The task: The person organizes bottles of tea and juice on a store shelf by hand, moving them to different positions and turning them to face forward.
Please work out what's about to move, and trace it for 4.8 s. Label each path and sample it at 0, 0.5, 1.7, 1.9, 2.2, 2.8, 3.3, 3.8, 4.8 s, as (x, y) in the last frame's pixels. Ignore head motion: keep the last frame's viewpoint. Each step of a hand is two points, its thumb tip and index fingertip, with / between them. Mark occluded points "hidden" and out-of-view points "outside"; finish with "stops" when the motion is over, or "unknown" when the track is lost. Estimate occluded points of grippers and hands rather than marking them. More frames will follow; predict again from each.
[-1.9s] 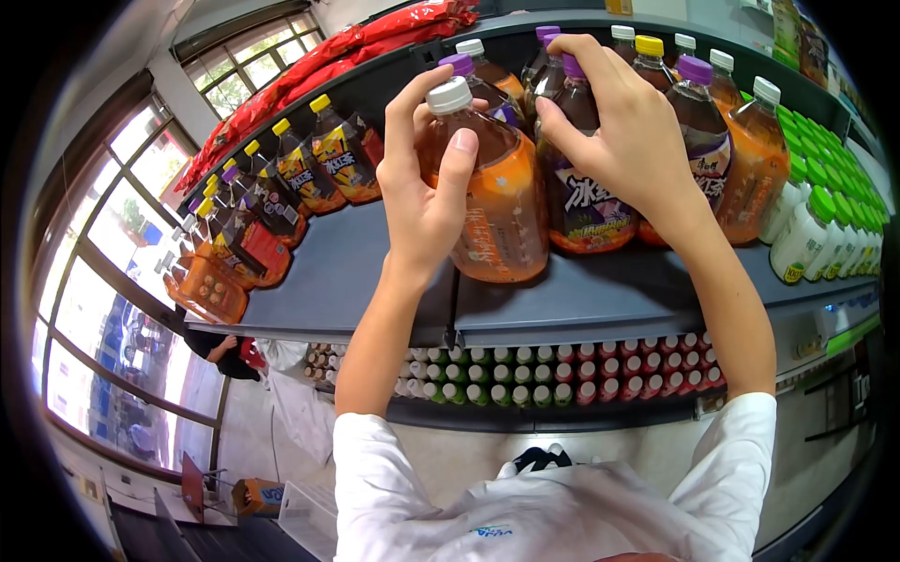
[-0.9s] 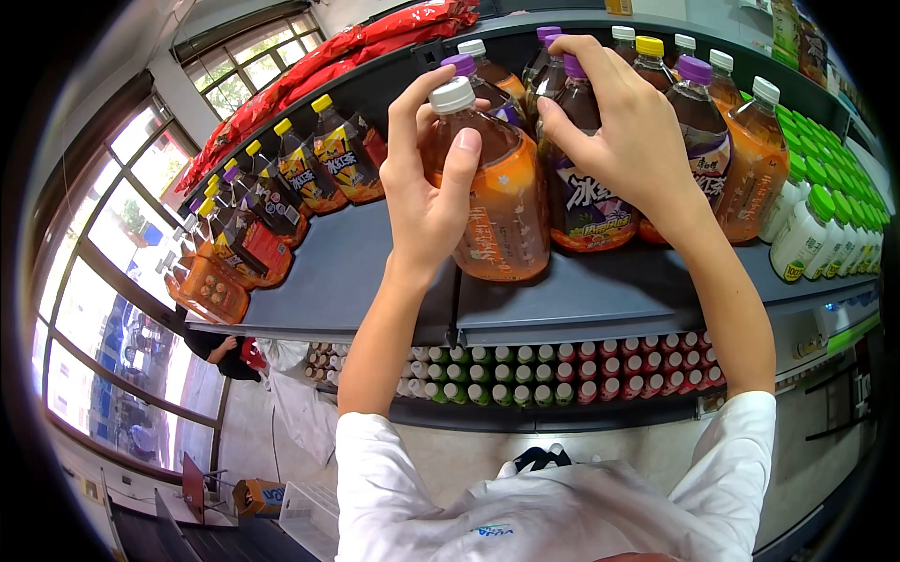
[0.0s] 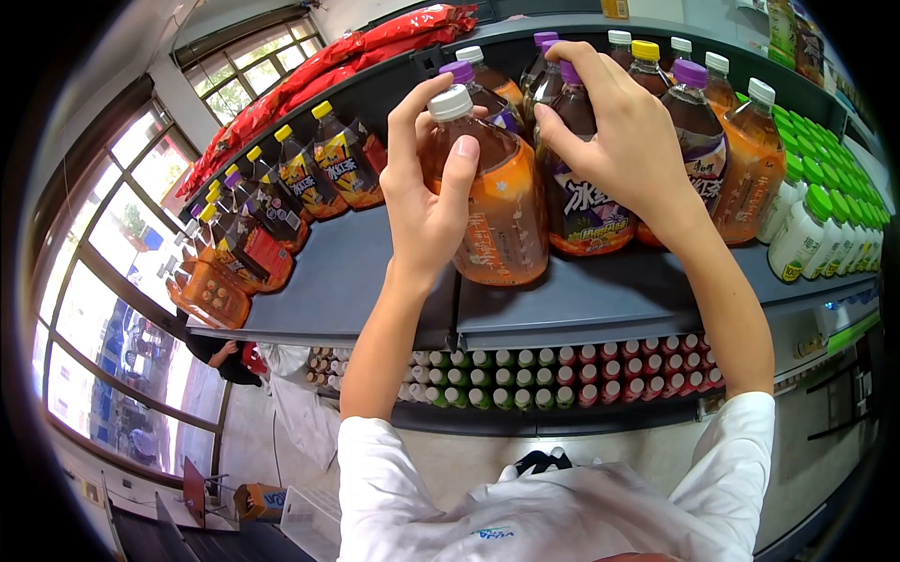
right hand: (544, 106)/(560, 55) (543, 105)/(559, 54) (546, 112)/(571, 65) (544, 116)/(573, 67) (545, 116)/(575, 72) (544, 117)/(574, 72) (543, 118)/(574, 70) (548, 115)/(574, 66) (540, 100)/(556, 52)

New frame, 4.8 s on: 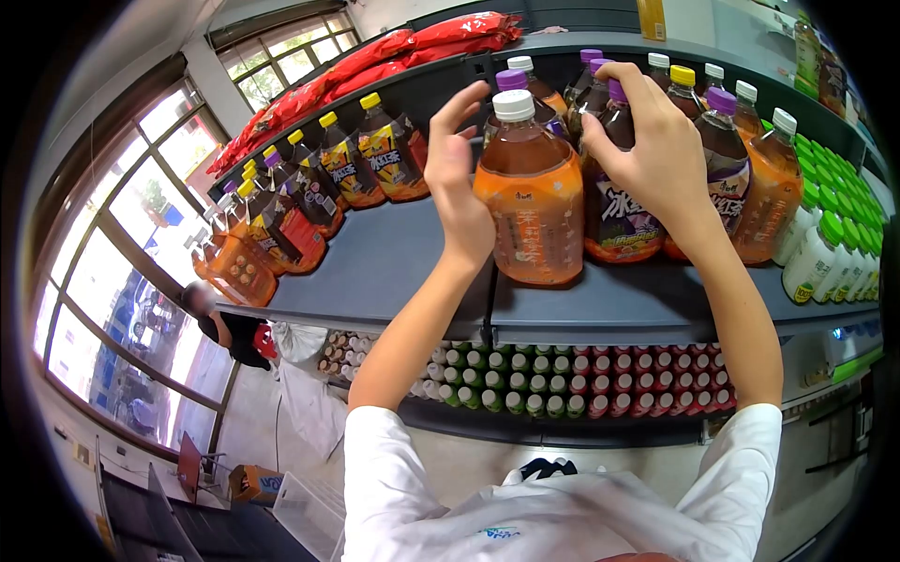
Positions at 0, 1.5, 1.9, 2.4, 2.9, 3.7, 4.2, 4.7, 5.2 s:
yellow-capped iced tea bottle: (283, 230) (280, 230) (280, 229) (293, 252) (387, 383) (351, 313) (391, 162) (440, 122) (440, 120)
left hand: (455, 127)/(482, 88) (276, 205)/(233, 199) (296, 211)/(246, 197) (298, 227)/(242, 220) (432, 437)/(325, 299) (347, 389)/(355, 226) (390, 183)/(367, 114) (460, 129)/(423, 89) (448, 133)/(413, 101)
right hand: (589, 114)/(606, 72) (556, 196)/(547, 113) (563, 196)/(564, 121) (571, 202)/(576, 119) (453, 443)/(479, 318) (385, 395)/(382, 254) (397, 206)/(420, 149) (425, 170)/(484, 101) (449, 155)/(491, 97)

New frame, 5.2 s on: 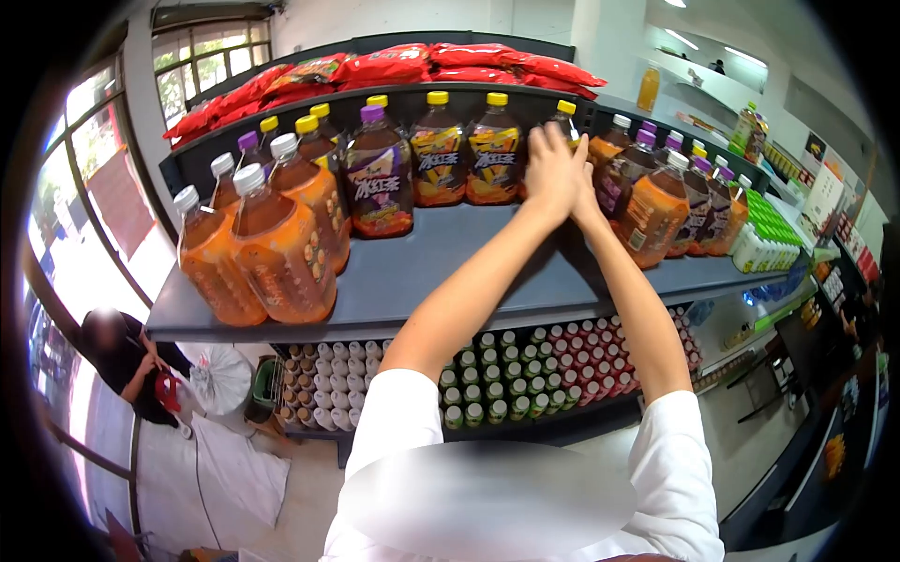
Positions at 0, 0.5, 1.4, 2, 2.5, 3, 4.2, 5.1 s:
yellow-capped iced tea bottle: (558, 140) (541, 145) (544, 131) stops
white-capped orange tea bottle: (283, 253) (283, 253) (283, 247) (422, 238) (542, 184) (560, 172) stops
white-capped orange tea bottle: (311, 204) (311, 204) (311, 204) (311, 204) (311, 204) (311, 204) (311, 204) (347, 196)
left hand: (581, 154)/(551, 118) (597, 127)/(579, 78) (257, 268)/(226, 224) (422, 297)/(359, 186) (547, 219)/(520, 139) (559, 206)/(533, 133) (552, 204)/(528, 156) (553, 172)/(544, 133)
right hand: (545, 171)/(591, 135) (527, 175)/(555, 126) (260, 266)/(278, 186) (393, 272)/(396, 177) (542, 177)/(555, 133) (538, 135)/(577, 123) (353, 174)/(367, 136) (346, 228)/(365, 140)

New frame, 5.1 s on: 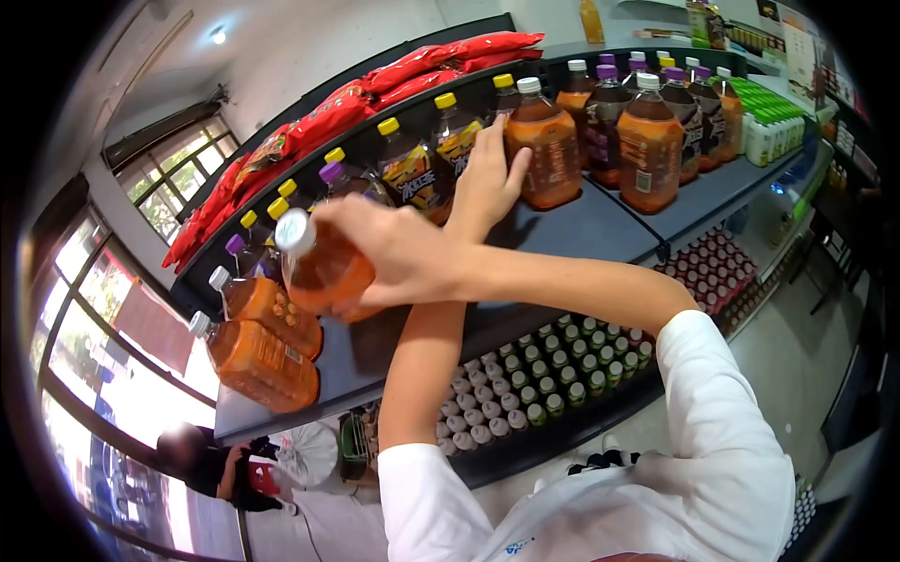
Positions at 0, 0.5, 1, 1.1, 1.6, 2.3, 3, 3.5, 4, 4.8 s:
white-capped orange tea bottle: (543, 146) (529, 144) (526, 116) stops
white-capped orange tea bottle: (332, 267) (575, 156) stops
left hand: (528, 150)/(502, 114) (504, 137)/(503, 130) (567, 193)/(527, 146) (572, 192)/(527, 147) (578, 195)/(534, 117) stops
right hand: (343, 297)/(322, 210) (572, 165)/(578, 91) (582, 172)/(568, 98) (587, 168)/(572, 97) (587, 164)/(573, 93) (565, 111)/(573, 102) (560, 113)/(567, 102) (562, 109)/(567, 104) stops

